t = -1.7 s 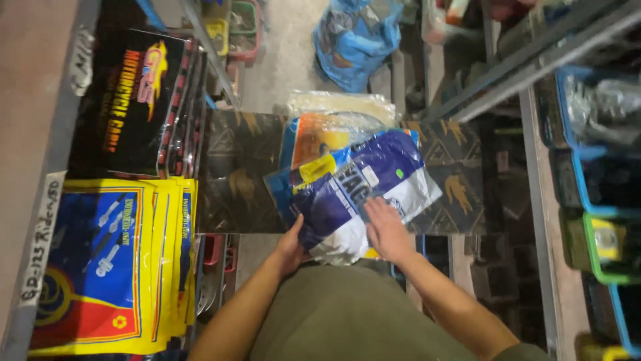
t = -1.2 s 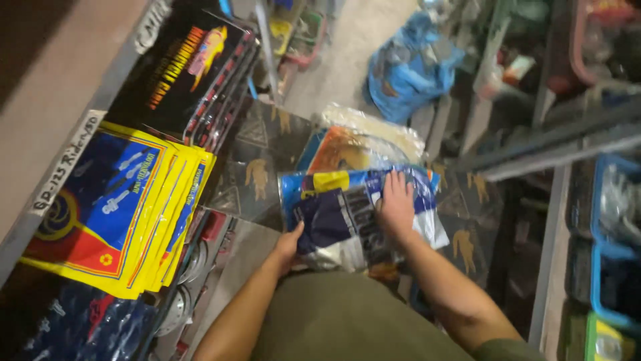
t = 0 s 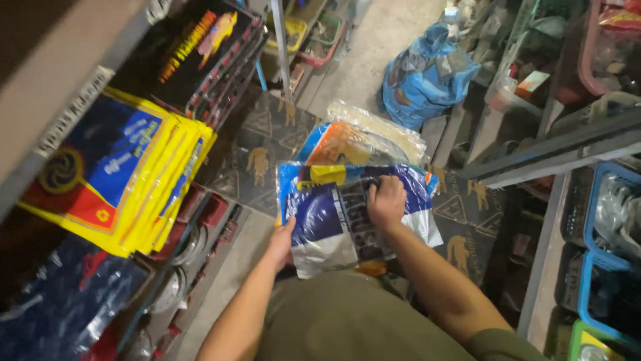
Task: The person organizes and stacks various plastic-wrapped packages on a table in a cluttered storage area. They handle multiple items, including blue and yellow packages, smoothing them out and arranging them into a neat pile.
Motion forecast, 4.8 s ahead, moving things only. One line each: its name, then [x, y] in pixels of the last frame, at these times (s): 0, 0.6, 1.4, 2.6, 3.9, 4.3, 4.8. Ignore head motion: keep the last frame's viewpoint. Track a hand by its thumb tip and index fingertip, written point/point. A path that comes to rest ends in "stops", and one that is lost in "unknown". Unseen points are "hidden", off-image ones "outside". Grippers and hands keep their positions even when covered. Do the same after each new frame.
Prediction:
bunch of purple-silver and blue plastic packages: [356, 217] [360, 212] [358, 202] [361, 207] [356, 197] [355, 200] [351, 208]
small grey wiping cloth: hidden [315, 212] [353, 221] [342, 207] [336, 209] [380, 206] [380, 176]
right hand: [371, 185]/[379, 181] [306, 217]/[308, 208] [352, 226]/[349, 219] [339, 221]/[333, 208] [330, 220]/[332, 205] [373, 212]/[376, 204] [377, 183]/[377, 171]

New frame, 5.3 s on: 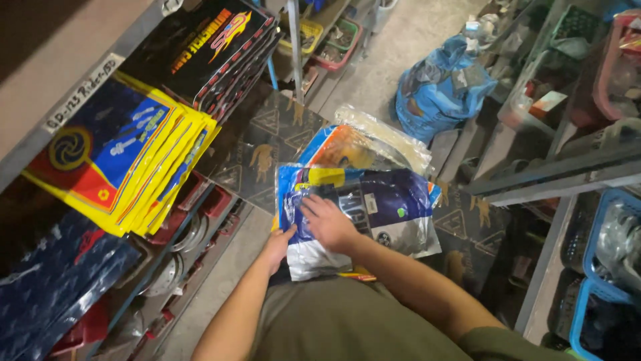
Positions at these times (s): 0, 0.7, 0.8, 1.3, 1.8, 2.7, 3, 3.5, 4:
small grey wiping cloth: [303, 202] [410, 188] [413, 192] [314, 214] [361, 223] [318, 194] [303, 218] [399, 186] [407, 244]
left hand: [298, 224]/[297, 235] [304, 229]/[300, 238] [295, 226]/[299, 240] [300, 216]/[304, 224] [306, 212]/[308, 226] [294, 224]/[299, 229] [296, 237]/[303, 240] [311, 231]/[309, 240] [316, 211]/[304, 219]
right hand: [308, 225]/[301, 208] [399, 207]/[407, 192] [394, 208]/[404, 195] [299, 237]/[302, 215] [345, 239]/[355, 221] [314, 212]/[306, 198] [311, 237]/[296, 225] [393, 203]/[391, 184] [388, 250]/[402, 240]

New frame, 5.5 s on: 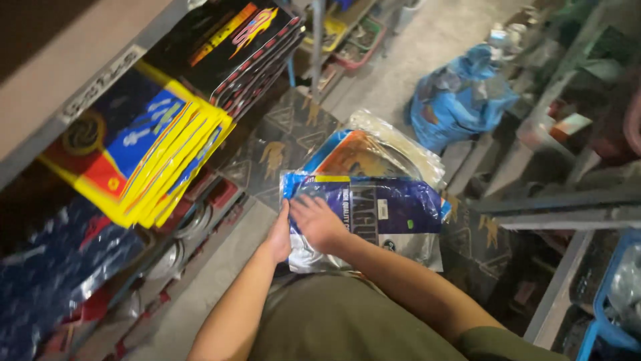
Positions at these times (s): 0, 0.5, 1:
small grey wiping cloth: [303, 201] [379, 183] [411, 200]
left hand: [283, 198]/[294, 208] [318, 212]/[317, 214] [314, 210]/[326, 214]
right hand: [298, 225]/[288, 207] [370, 200]/[372, 181] [389, 208]/[408, 195]

